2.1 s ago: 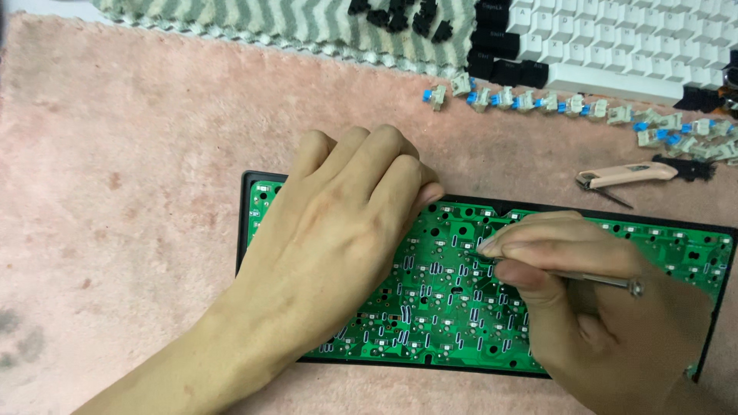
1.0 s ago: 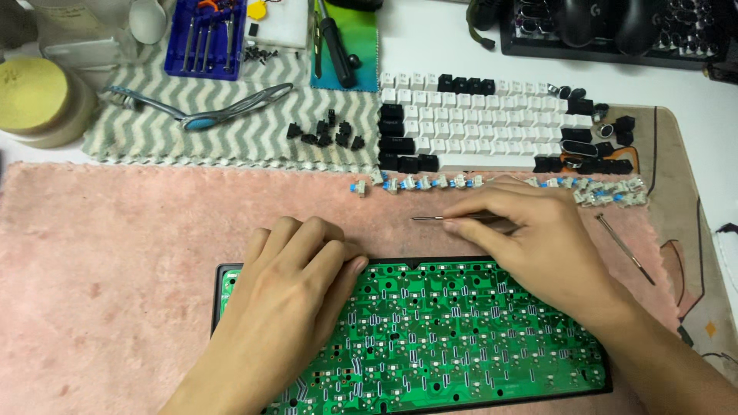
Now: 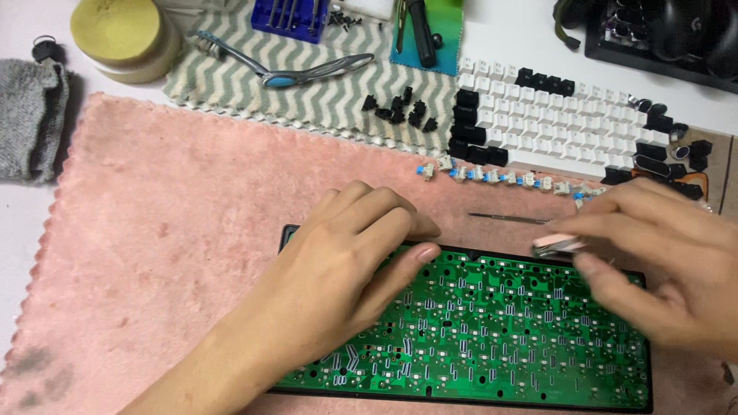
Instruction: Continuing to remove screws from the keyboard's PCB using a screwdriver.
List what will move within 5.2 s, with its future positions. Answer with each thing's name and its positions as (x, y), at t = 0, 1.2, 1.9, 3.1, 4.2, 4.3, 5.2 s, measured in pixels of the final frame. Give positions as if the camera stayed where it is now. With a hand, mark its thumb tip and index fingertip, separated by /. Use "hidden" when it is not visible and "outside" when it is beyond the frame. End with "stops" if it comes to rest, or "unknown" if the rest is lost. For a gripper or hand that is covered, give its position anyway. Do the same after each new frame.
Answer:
pink nail clipper: (559, 244) (467, 264) (478, 301) (484, 303) (476, 304) (480, 305) (480, 296)
left hand: (433, 255)/(429, 245) (469, 308)/(485, 224) (460, 317)/(477, 275) (458, 328)/(494, 291) (460, 330)/(483, 299) (460, 324)/(490, 298) (476, 298)/(472, 301)
right hand: (577, 255)/(547, 228) outside/(489, 272) outside/(508, 270) outside/(513, 261) (500, 414)/(497, 265) outside/(494, 264) outside/(492, 262)

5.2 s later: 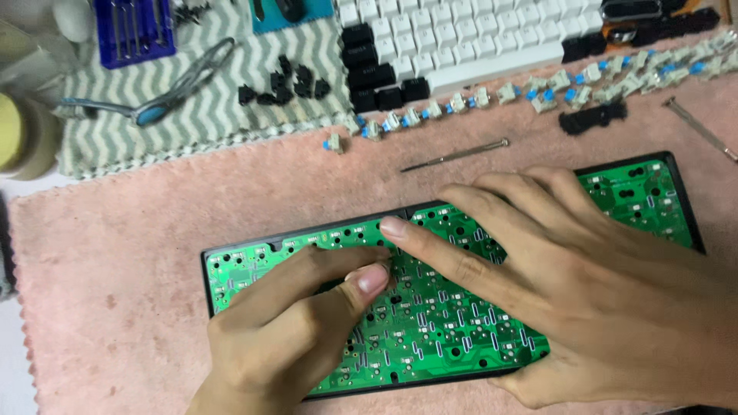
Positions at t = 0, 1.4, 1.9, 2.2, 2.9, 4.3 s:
pink nail clipper: (375, 280) (378, 274) (342, 267) (318, 262) (377, 305) (371, 230)
left hand: (374, 282)/(366, 290) (378, 286)/(391, 280) (360, 288)/(352, 247) (346, 308)/(314, 232) (360, 357)/(298, 240) (336, 383)/(333, 256)
right hand: (478, 395)/(389, 232) (463, 401)/(389, 235) (471, 397)/(409, 220) (486, 390)/(407, 221) (405, 348)/(380, 203) (393, 234)/(334, 224)

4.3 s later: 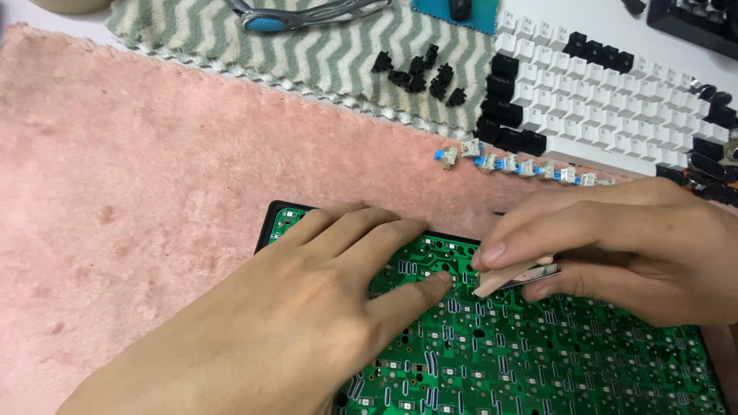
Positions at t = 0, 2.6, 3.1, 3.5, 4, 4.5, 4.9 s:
pink nail clipper: (517, 276) hidden (502, 264) (501, 258) stops
left hand: outside/(448, 280) outside/(445, 311) outside/(442, 312) outside/(433, 319) outside/(443, 311) stops

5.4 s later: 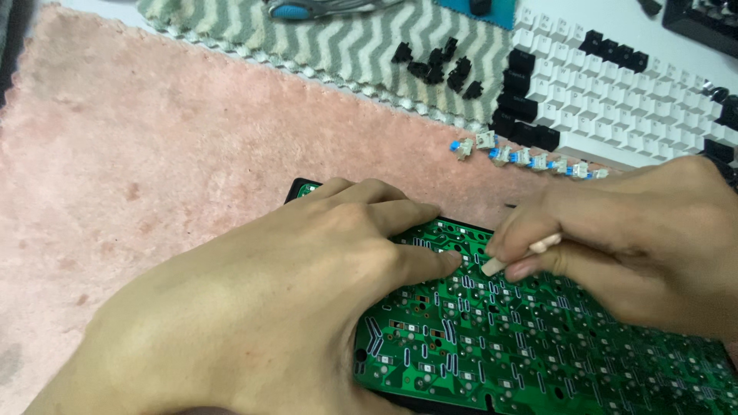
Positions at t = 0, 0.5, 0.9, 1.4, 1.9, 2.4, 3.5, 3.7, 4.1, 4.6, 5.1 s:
pink nail clipper: (521, 254) (520, 260) (555, 238) (522, 243) (526, 241) (524, 239) (525, 240) (527, 240) (541, 249) (655, 370) outside
green keyboard PCB: (496, 320) (489, 318) (488, 317) (503, 306) (500, 303) (501, 303) (507, 302) (507, 303) (506, 312) (507, 318) (535, 398)
left hand: outside/(460, 290) outside/(466, 272) outside/(466, 268) (417, 409)/(469, 259) (425, 404)/(482, 264) (429, 409)/(484, 263) (475, 413)/(496, 278) (476, 414)/(498, 277) outside/(488, 278) outside/(465, 293) outside/(480, 399)
right hand: (500, 269)/(498, 264) (521, 275)/(497, 259) (554, 270)/(529, 229) (539, 246)/(505, 250) (539, 251)/(489, 230) (541, 250)/(486, 226) (527, 259)/(509, 249) (526, 258)/(514, 249) (545, 261)/(520, 258) (715, 396)/(628, 369) outside

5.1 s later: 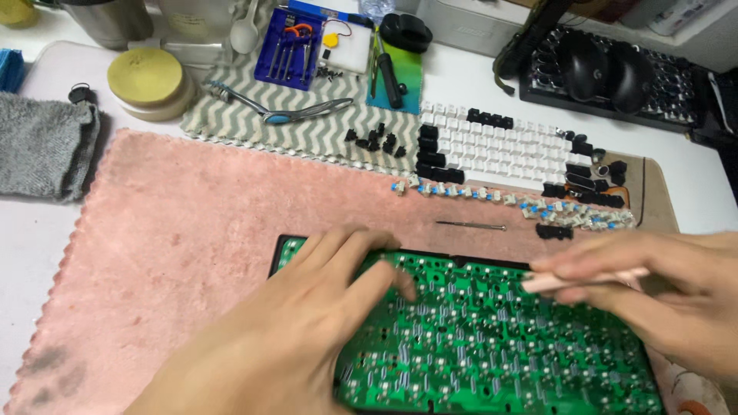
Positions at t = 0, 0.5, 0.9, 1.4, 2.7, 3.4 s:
small metal precision screwdriver: (472, 225) (472, 225) (472, 225) (472, 225) (485, 312) (454, 339)
pink nail clipper: (582, 280) (483, 259) (532, 231) (547, 231) (551, 246) (551, 246)
green keyboard PCB: (459, 330) (445, 375) (444, 364) (440, 336) stops
left hand: (391, 408)/(405, 303) (357, 373)/(390, 349) (351, 382)/(389, 344) (383, 382)/(387, 324) (413, 349)/(422, 308) (416, 347)/(423, 304)
right hand: (564, 299)/(552, 269) (479, 286)/(465, 252) (520, 258)/(519, 224) (543, 243)/(541, 225) (483, 315)/(461, 308) (441, 326)/(433, 311)

